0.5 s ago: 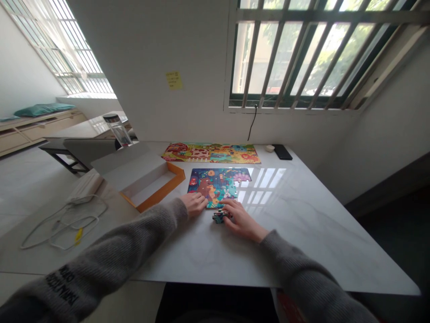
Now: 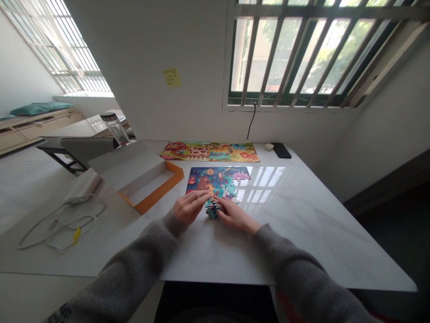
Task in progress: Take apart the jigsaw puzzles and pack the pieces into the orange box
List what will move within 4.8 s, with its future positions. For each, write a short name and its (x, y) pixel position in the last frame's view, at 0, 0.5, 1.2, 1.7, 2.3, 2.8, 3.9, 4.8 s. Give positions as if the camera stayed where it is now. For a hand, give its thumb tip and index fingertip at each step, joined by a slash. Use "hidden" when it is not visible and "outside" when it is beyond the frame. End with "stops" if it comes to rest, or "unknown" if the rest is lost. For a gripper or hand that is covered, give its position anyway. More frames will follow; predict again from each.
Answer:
stack of jigsaw puzzle pieces: (213, 209) (217, 213) (216, 217) (215, 215) (210, 213) stops
left hand: (201, 203)/(210, 197) (214, 216)/(218, 199) (215, 222)/(222, 210) (212, 221)/(219, 209) (215, 219)/(217, 208) (213, 220)/(216, 206) (212, 221)/(214, 211) (212, 217)/(212, 206)
right hand: (218, 212)/(211, 202) (222, 208)/(217, 210) (232, 206)/(230, 203) (230, 202)/(225, 202) (215, 219)/(204, 212) (220, 213)/(221, 210) (224, 200)/(219, 201) (220, 211)/(219, 205)

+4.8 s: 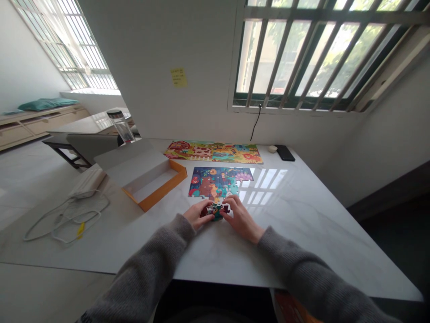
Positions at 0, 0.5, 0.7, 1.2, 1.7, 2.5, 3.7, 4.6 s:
right hand: (223, 211)/(222, 205) (231, 198)/(228, 193) (234, 196)/(230, 190) (233, 195)/(225, 189) (232, 185)/(231, 189) (224, 214)/(216, 207) (222, 198)/(218, 192) (224, 211)/(224, 214)

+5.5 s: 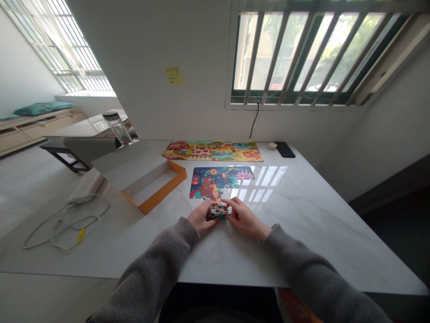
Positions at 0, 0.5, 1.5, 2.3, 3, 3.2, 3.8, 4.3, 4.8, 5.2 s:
right hand: (227, 216)/(220, 201) (235, 188)/(232, 185) (230, 178)/(231, 182) (232, 190)/(231, 180) (225, 215)/(219, 214) (223, 216)/(219, 211) (239, 179)/(239, 177) (235, 179)/(233, 174) (231, 174)/(229, 171) (233, 176)/(232, 174)

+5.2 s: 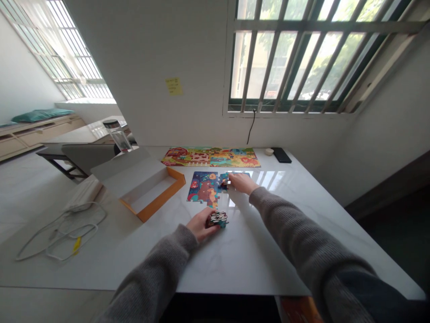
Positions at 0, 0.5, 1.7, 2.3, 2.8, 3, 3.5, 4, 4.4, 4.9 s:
dark blue jigsaw piece: hidden (233, 186) (233, 186) (233, 186) (232, 184) (235, 186) (219, 215) hidden hidden hidden
purple patterned jigsaw piece: hidden (226, 191) (226, 191) (226, 191) (226, 191) (226, 191) (226, 191) (225, 190) (228, 185) (220, 214)
right hand: (232, 181)/(231, 180) (240, 200)/(233, 198) (232, 210)/(231, 209) (224, 221)/(222, 218) (235, 189)/(228, 180) (237, 189)/(233, 186) (222, 218)/(225, 220) (224, 195)/(223, 194) (227, 189)/(230, 189) (223, 218)/(228, 217)

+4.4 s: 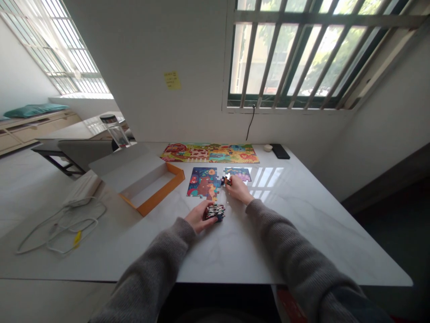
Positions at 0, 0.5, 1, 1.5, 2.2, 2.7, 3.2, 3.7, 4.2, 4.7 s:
purple patterned jigsaw piece: (226, 180) (219, 207) hidden hidden hidden hidden hidden hidden hidden hidden
dark blue jigsaw piece: hidden (221, 183) (221, 183) (220, 183) (226, 185) (226, 205) (223, 212) hidden hidden hidden
left hand: (218, 221)/(216, 207) (215, 224)/(216, 205) (218, 222)/(216, 207) (219, 223)/(217, 208) (219, 223)/(217, 208) (218, 221)/(216, 207) (215, 224)/(215, 207) (211, 225)/(215, 206) (215, 228)/(216, 211) (202, 213)/(208, 200)
right hand: (226, 185)/(229, 185) (222, 212)/(227, 211) (228, 197)/(227, 196) (217, 186)/(224, 181) (226, 180)/(226, 179) (228, 203)/(232, 201) (225, 209)/(228, 210) (222, 219)/(215, 219) (227, 206)/(222, 203) (227, 222)/(220, 208)

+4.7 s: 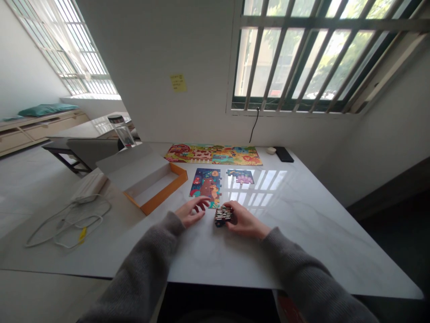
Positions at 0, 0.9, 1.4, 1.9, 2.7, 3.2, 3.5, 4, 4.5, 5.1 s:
red and teal jigsaw piece: (195, 193) (196, 193) (196, 194) (193, 195) (212, 223) hidden hidden hidden hidden hidden
blue and red jigsaw piece: (197, 181) (197, 181) (197, 181) (197, 181) (197, 181) (197, 181) (197, 181) (198, 182) (198, 182) (194, 192)
left hand: (204, 213)/(210, 200) (193, 194)/(201, 192) (197, 196)/(202, 193) (190, 200)/(196, 193) (218, 226)/(211, 226) (220, 225)/(213, 224) (202, 206)/(205, 202) (195, 187)/(203, 183) (199, 181)/(202, 182) (190, 197)/(196, 187)

